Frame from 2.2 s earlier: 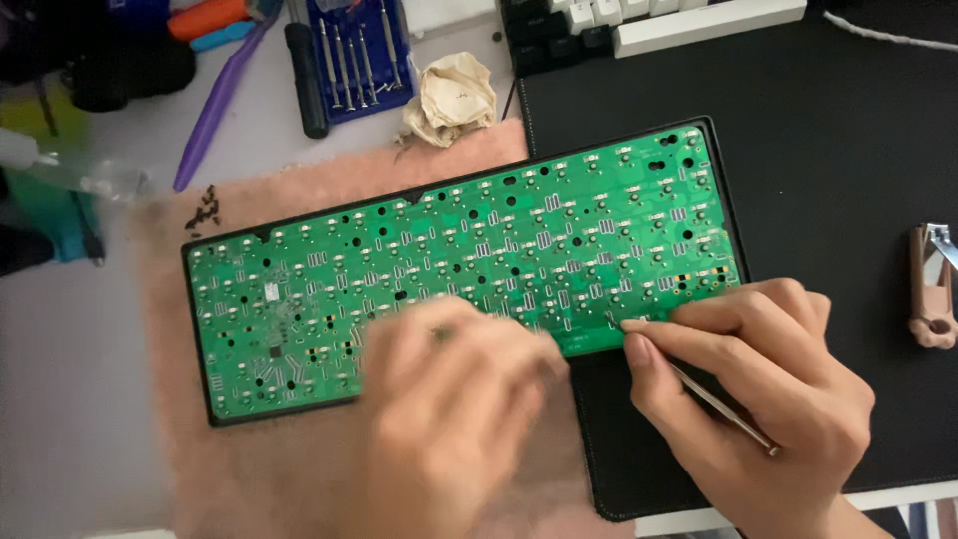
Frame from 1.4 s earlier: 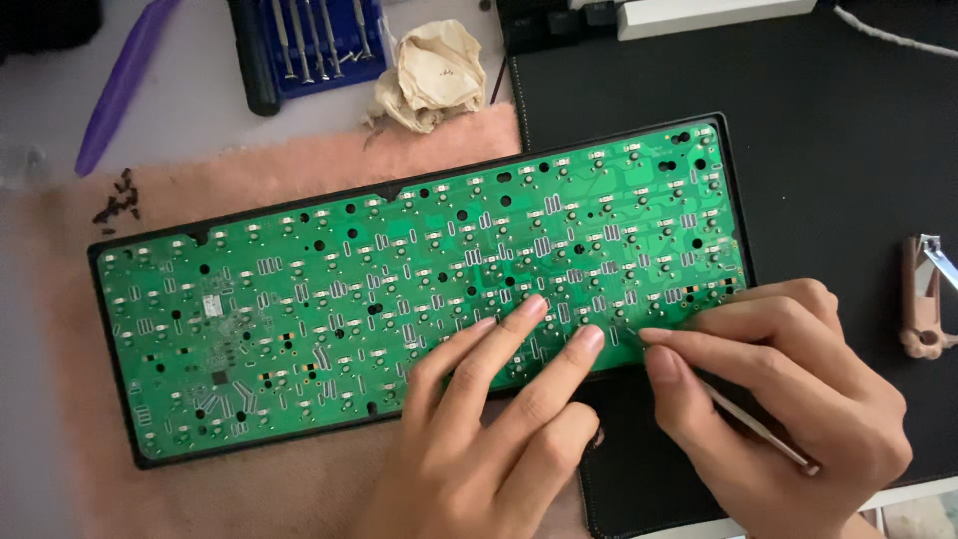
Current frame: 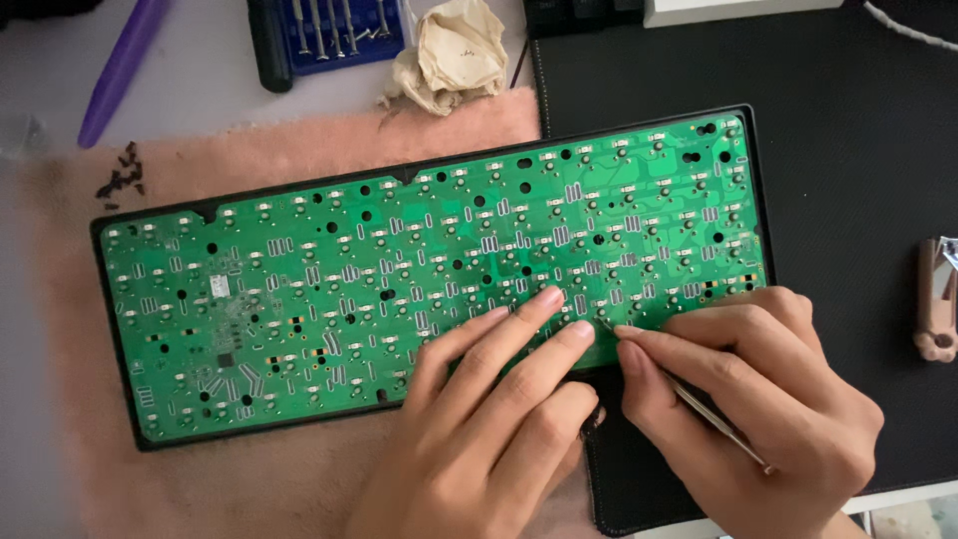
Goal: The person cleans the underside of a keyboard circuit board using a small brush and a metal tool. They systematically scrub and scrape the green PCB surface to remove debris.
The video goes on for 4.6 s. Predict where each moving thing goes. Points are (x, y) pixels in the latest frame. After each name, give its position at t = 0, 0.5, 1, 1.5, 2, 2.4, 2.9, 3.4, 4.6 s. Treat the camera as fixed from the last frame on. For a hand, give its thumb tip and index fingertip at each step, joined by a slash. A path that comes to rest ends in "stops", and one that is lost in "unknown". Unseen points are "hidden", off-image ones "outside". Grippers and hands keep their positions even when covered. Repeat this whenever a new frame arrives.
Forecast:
small metal precision screwdriver: (695, 401) (701, 407) (700, 408) (700, 402) (717, 501) (610, 473) hidden hidden hidden
pink nail clipper: (937, 299) (937, 299) (937, 299) (937, 299) (937, 299) (937, 299) (942, 280) (797, 339) (638, 329)
small black brush: (594, 419) (610, 429) (608, 431) (612, 426) (627, 493) (556, 398) (621, 498) (602, 428) hidden
left hand: (573, 409)/(587, 400) (590, 429)/(591, 418) (592, 432)/(595, 418) (598, 419)/(597, 412) (601, 474)/(610, 452) (553, 404)/(581, 380) (617, 510)/(622, 473) outside/(614, 444) (586, 444)/(589, 435)
right hand: (615, 339)/(629, 338) (624, 342)/(633, 340) (623, 342)/(633, 344) (624, 343)/(635, 341) (656, 464)/(651, 417) outside/(667, 442) (941, 277)/(938, 288) (780, 407)/(848, 369) (626, 346)/(619, 296)

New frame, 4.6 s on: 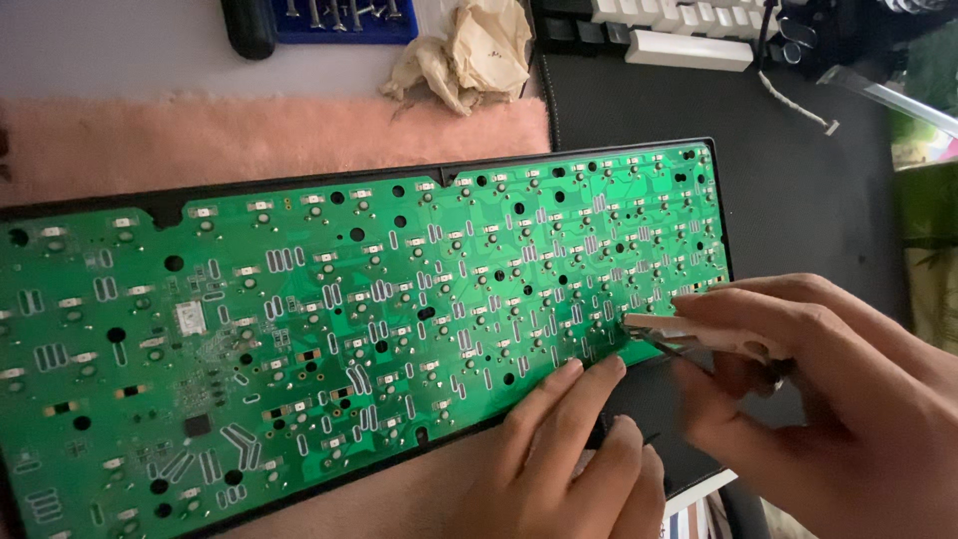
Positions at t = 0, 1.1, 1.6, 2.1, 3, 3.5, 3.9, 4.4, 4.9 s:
pink nail clipper: (700, 335) (698, 326) (697, 328) (695, 327) (700, 337) (722, 347) (710, 335) (708, 340) (706, 349)
left hand: (645, 450)/(631, 442) (643, 452)/(632, 451) (641, 455)/(631, 448) (635, 444)/(625, 440) (635, 442)/(625, 437) (645, 439)/(633, 438) (637, 451)/(632, 452) (644, 466)/(614, 438) (615, 467)/(621, 452)
right hand: (677, 352)/(680, 307) (688, 355)/(679, 293) (670, 351)/(670, 293) (676, 348)/(665, 309) (670, 347)/(660, 321) (690, 390)/(722, 319) (669, 375)/(709, 302) (655, 371)/(708, 289) (653, 352)/(701, 309)

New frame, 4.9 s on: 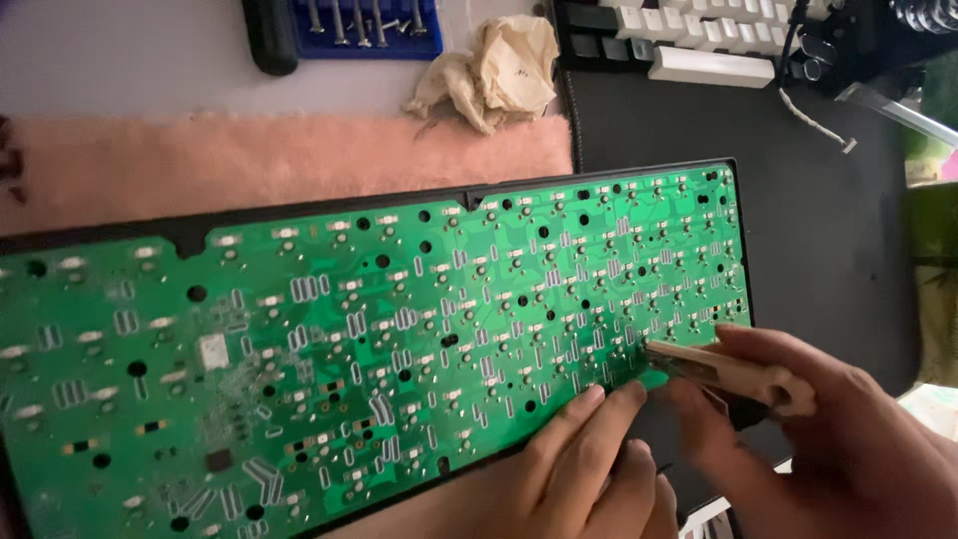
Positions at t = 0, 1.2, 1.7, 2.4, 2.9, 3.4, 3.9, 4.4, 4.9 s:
pink nail clipper: (728, 374) (714, 369) (755, 360) (739, 359) (733, 357) (724, 362) (768, 351) (728, 363) (725, 363)
left hand: (634, 492)/(638, 474) (637, 443)/(632, 399) (662, 464)/(648, 446) (649, 491)/(657, 468) (661, 496)/(653, 478) (646, 493)/(652, 465) (662, 492)/(644, 468) (656, 487)/(633, 461) (640, 485)/(646, 460)
right hand: (672, 374)/(723, 333) (669, 374)/(691, 325) (685, 383)/(727, 343) (666, 373)/(686, 346) (666, 371)/(686, 344) (666, 376)/(682, 348) (694, 385)/(743, 329) (646, 380)/(689, 342) (652, 370)/(678, 344)

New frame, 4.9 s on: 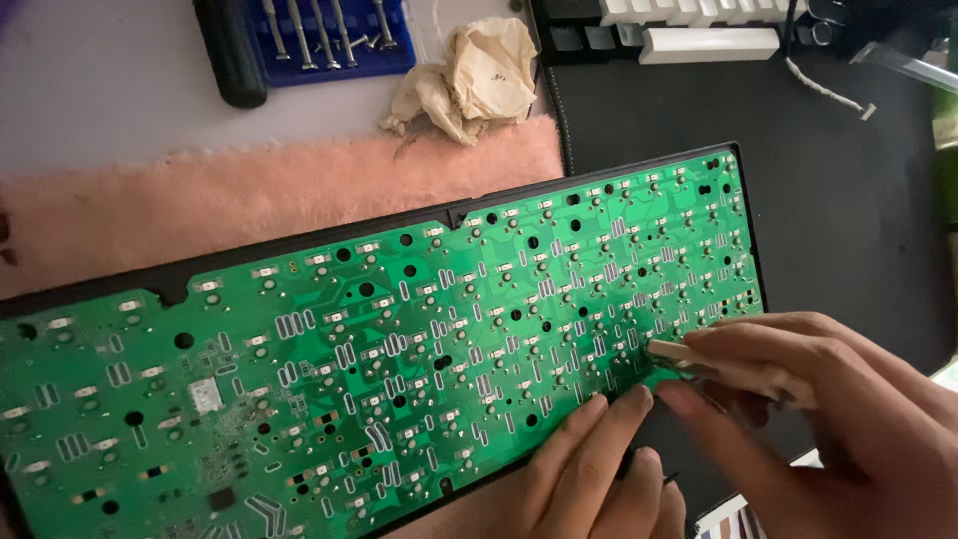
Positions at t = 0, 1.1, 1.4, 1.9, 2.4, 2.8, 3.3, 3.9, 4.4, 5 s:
pink nail clipper: (730, 371) (824, 345) (845, 354) (786, 340) (866, 291) (850, 298) stops
small black brush: hidden hidden hidden hidden hidden (760, 525) outside (765, 498) (760, 384) (769, 379)
left hand: (654, 491)/(658, 465) (681, 469)/(676, 456) (736, 537)/(738, 496) (748, 533)/(738, 485) (761, 530)/(753, 490) outside (789, 531)/(789, 494) (803, 515)/(796, 524) (753, 485)/(682, 351) (812, 443)/(751, 297)
right hand: (658, 375)/(683, 348) (767, 385)/(833, 320) (784, 403)/(861, 347) (736, 363)/(777, 334) (813, 299)/(875, 276) (745, 507)/(719, 456) (789, 380)/(807, 340) (753, 500)/(739, 486) (754, 391)/(757, 385) (764, 388)/(758, 376)

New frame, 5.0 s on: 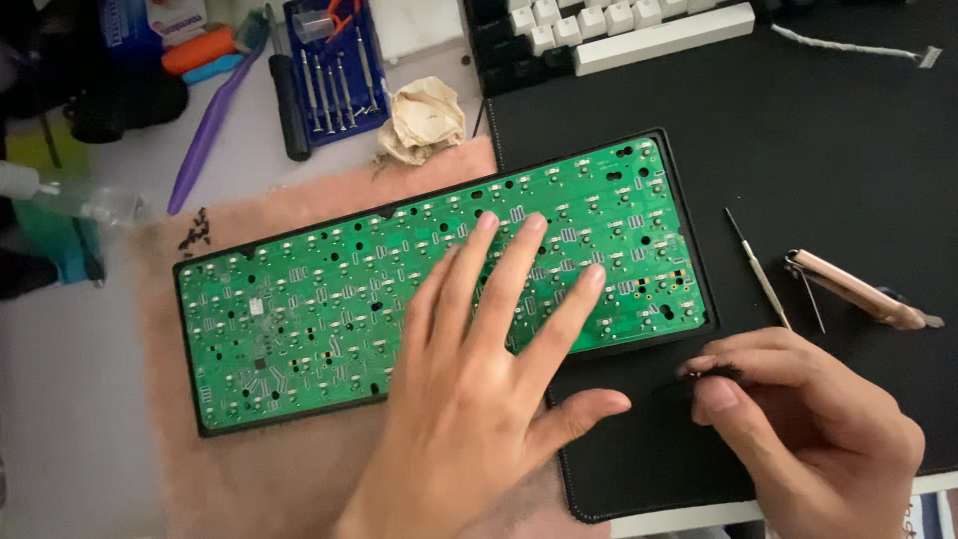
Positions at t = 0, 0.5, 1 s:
left hand: (626, 404)/(600, 274) (599, 363)/(576, 258) (541, 349)/(546, 288)

